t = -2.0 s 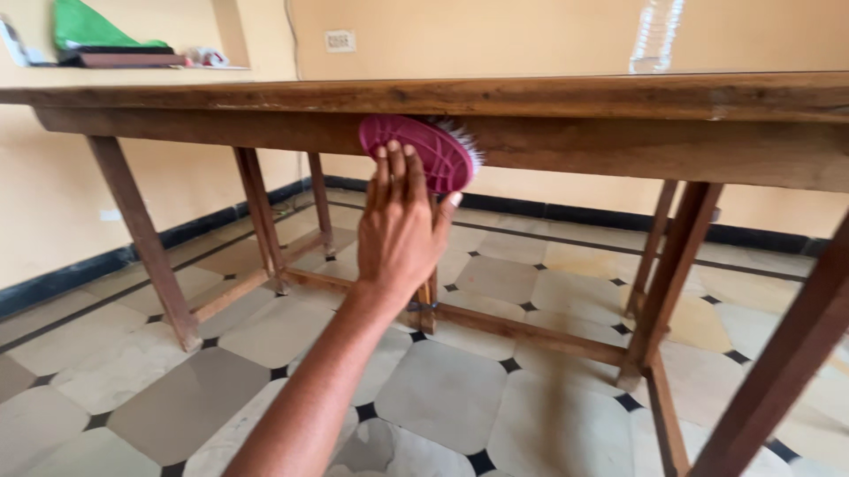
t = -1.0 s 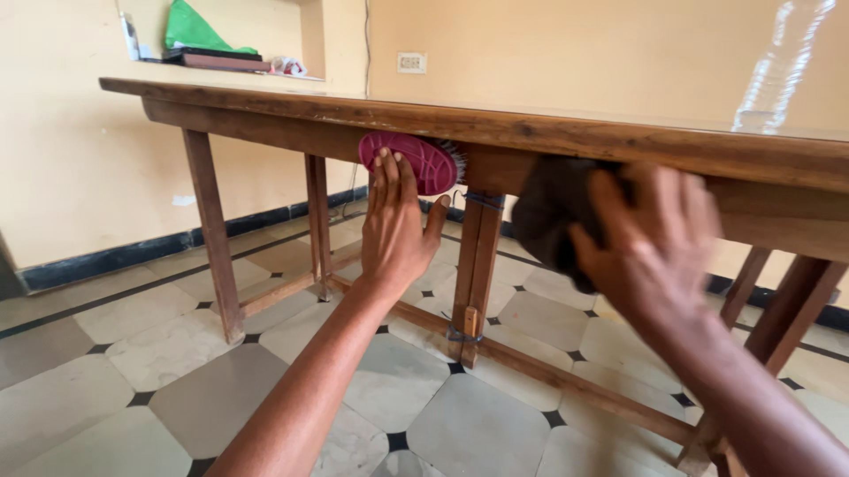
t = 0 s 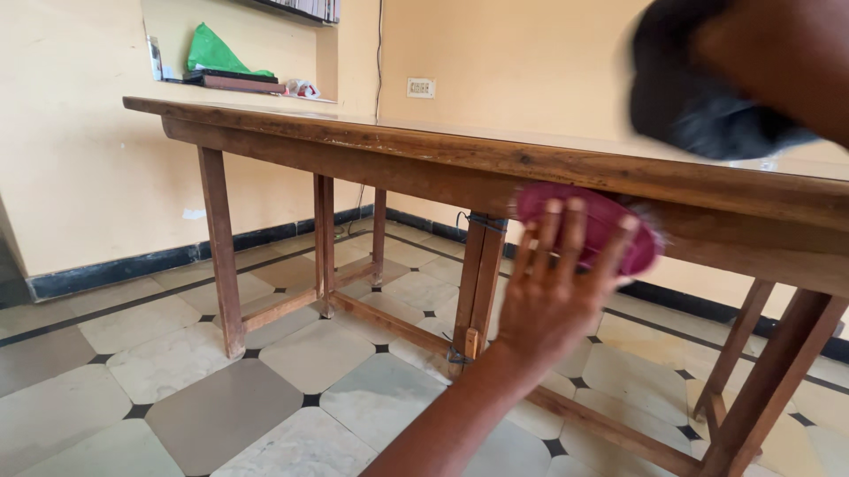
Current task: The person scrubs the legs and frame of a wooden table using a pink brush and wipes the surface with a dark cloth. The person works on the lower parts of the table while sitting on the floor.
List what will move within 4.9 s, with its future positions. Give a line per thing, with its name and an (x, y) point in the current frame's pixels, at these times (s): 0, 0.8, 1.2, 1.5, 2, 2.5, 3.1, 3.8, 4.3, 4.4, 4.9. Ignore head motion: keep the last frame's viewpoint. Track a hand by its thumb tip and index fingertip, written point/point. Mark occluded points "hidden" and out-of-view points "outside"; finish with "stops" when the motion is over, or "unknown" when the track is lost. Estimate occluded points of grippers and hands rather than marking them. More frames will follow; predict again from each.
pink scrub brush: (589, 228) (652, 248) (398, 176) (451, 189) (372, 169) (410, 187) (395, 161) (360, 171) (338, 185) (365, 192) (437, 199)
dark grey cloth: (710, 86) (474, 107) (471, 99) (476, 104) (490, 99) (488, 101) (480, 98) (470, 99) stops
left hand: (620, 271)/(622, 217) (659, 303)/(695, 254) (428, 186)/(399, 156) (450, 208)/(460, 179) (387, 187)/(377, 155) (411, 211)/(413, 169) (409, 180)/(365, 140) (379, 177)/(343, 140) (344, 178)/(330, 166) (369, 189)/(354, 176) (440, 221)/(416, 176)
right hand: (646, 100)/(658, 35) (470, 130)/(465, 82) (461, 132)/(471, 93) (447, 147)/(468, 99) (439, 169)/(468, 91) (440, 172)/(471, 94) (443, 150)/(463, 89) (449, 135)/(463, 96) stops

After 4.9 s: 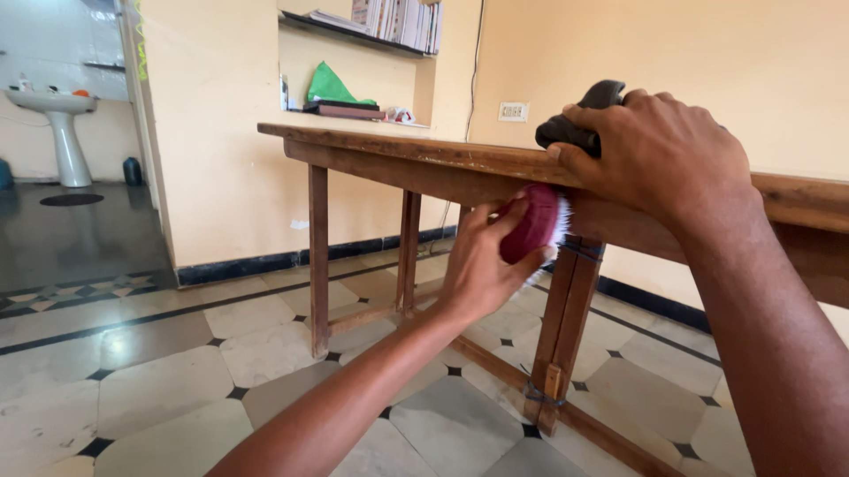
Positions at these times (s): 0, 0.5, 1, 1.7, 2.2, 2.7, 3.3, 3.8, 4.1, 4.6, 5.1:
pink scrub brush: (535, 225) (447, 214) (482, 198) (452, 182) (431, 204) (454, 208) (439, 204) (438, 209) (429, 213) (398, 223) (411, 254)
dark grey cloth: (586, 119) (598, 122) (610, 119) (604, 118) (604, 118) (598, 118) (585, 114) (497, 148) (501, 138) (599, 249) (620, 208)
left hand: (535, 249)/(513, 201) (459, 219)/(442, 193) (496, 225)/(457, 168) (467, 201)/(433, 155) (445, 213)/(410, 183) (458, 212)/(435, 183) (451, 201)/(433, 187) (449, 200)/(431, 190) (439, 203)/(415, 188) (408, 220)/(383, 192) (397, 244)/(391, 226)
right hand: (557, 159)/(575, 115) (553, 160)/(568, 116) (553, 158)/(576, 109) (558, 157)/(577, 106) (557, 158)/(577, 104) (553, 156)/(571, 108) (555, 152)/(555, 108) (510, 192)/(471, 141) (503, 207)/(454, 193) (590, 305)/(538, 270) (597, 251)/(542, 214)

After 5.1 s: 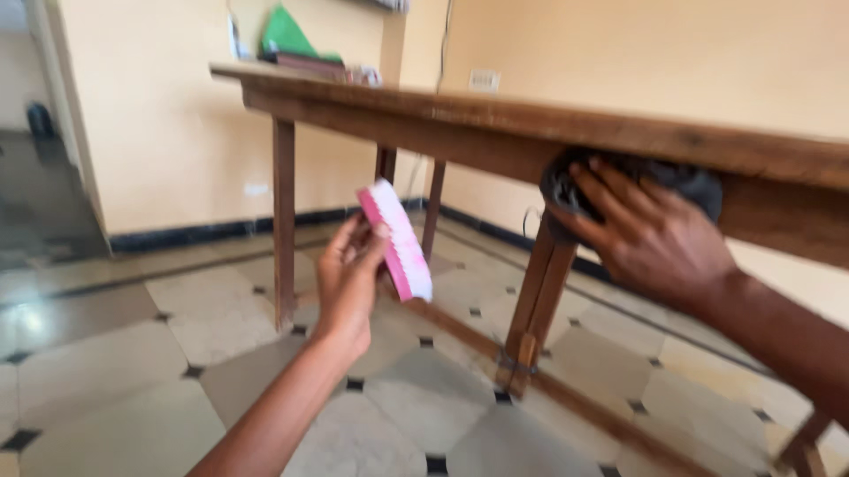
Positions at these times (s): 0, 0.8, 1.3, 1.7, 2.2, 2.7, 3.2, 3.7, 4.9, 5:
pink scrub brush: (397, 241) (268, 331) (267, 349) (282, 332) (296, 192) (360, 151) (341, 151) (330, 154) (329, 150) (309, 146)
dark grey cloth: (630, 192) (439, 169) (524, 207) (592, 100) (466, 78) (546, 88) (532, 85) (464, 78) (376, 72) (373, 73)
left hand: (384, 230)/(372, 209) (235, 337)/(245, 310) (242, 351)/(242, 318) (260, 329)/(256, 285) (290, 171)/(277, 156) (373, 168)/(342, 133) (358, 150)/(337, 129) (333, 140)/(322, 134) (329, 146)/(322, 131) (310, 137)/(306, 131)
right hand: (601, 239)/(544, 197) (446, 213)/(401, 184) (527, 254)/(469, 227) (571, 210)/(489, 173) (473, 166)/(435, 56) (461, 138)/(481, 115) (465, 123)/(483, 120) (409, 136)/(383, 82) (298, 91)/(317, 88) (294, 90)/(311, 88)

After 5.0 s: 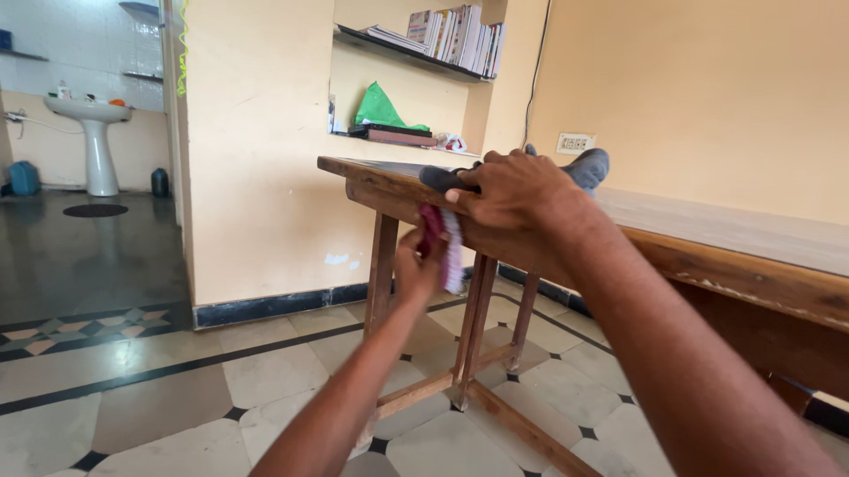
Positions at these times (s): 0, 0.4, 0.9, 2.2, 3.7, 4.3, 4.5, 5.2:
pink scrub brush: (442, 245) (422, 246) (465, 267) (491, 242) (371, 206) (415, 248) (392, 232) (379, 212)
dark grey cloth: (557, 170) (525, 175) (522, 178) (574, 209) (562, 192) (552, 188) (553, 182) (487, 166)
left hand: (445, 236)/(438, 225) (429, 237)/(420, 226) (469, 266)/(458, 236) (500, 262)/(472, 207) (375, 200)/(356, 172) (419, 237)/(400, 213) (399, 226)/(386, 205) (377, 203)/(362, 185)
right hand: (450, 196)/(461, 184) (428, 202)/(441, 183) (443, 236)/(442, 181) (515, 187)/(532, 185) (477, 216)/(495, 212) (468, 229)/(497, 215) (455, 217)/(483, 209) (409, 180)/(423, 175)

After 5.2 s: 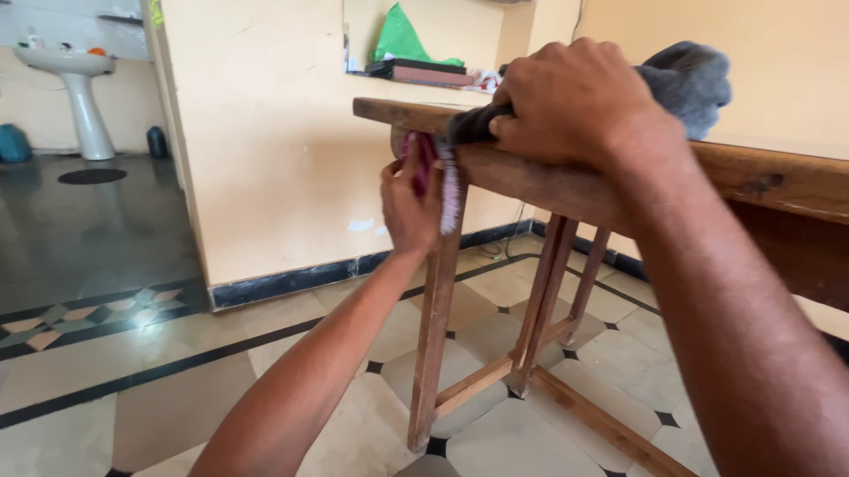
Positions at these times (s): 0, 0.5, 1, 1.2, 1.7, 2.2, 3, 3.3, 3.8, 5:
pink scrub brush: (432, 178) (403, 173) (511, 210) (449, 197) (429, 204) (363, 220) (444, 223) (436, 240) (483, 265) (455, 250)
dark grey cloth: (657, 93) (652, 105) (649, 108) (588, 126) (664, 259) (430, 173) (535, 371) hidden hidden outside
left hand: (431, 165)/(406, 139) (407, 155)/(390, 143) (523, 222)/(502, 175) (470, 200)/(448, 162) (437, 203)/(415, 168) (365, 208)/(346, 183) (450, 250)/(445, 211) (423, 235)/(409, 192) (427, 250)/(439, 215) (401, 205)/(444, 210)
right hand: (507, 124)/(525, 116) (504, 128)/(522, 112) (491, 134)/(502, 112) (524, 172)/(498, 163) (629, 287)/(558, 260) (411, 195)/(404, 185) (513, 396)/(489, 364) (482, 388)/(466, 367) (513, 276)/(488, 258) (450, 279)/(474, 239)

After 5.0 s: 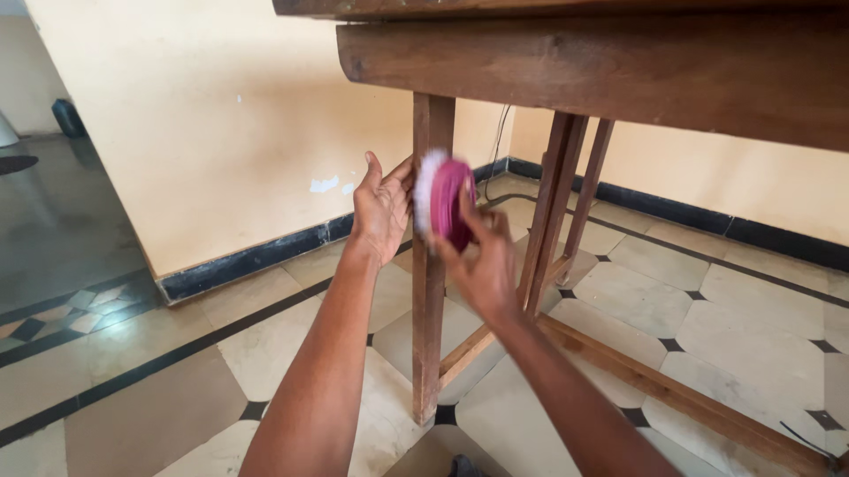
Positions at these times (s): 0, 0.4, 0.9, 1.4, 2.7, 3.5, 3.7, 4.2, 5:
pink scrub brush: (444, 201) (450, 182) (441, 224) (441, 288) (449, 364) (450, 361) (458, 384) (459, 383) (438, 420)
left hand: (365, 150)/(423, 152) (375, 153)/(424, 154) (390, 158)/(437, 167) (395, 162)/(436, 180) (401, 282)/(436, 281) (392, 388)/(423, 381) (392, 396)/(418, 386) (414, 406)/(420, 393) (407, 407)/(418, 401)
right hand: (443, 239)/(468, 184) (445, 231)/(474, 181) (436, 271)/(467, 223) (433, 325)/(458, 286) (445, 388)/(463, 353) (441, 399)/(470, 364) (440, 402)/(469, 372) (454, 393)/(476, 387) (439, 416)/(440, 422)

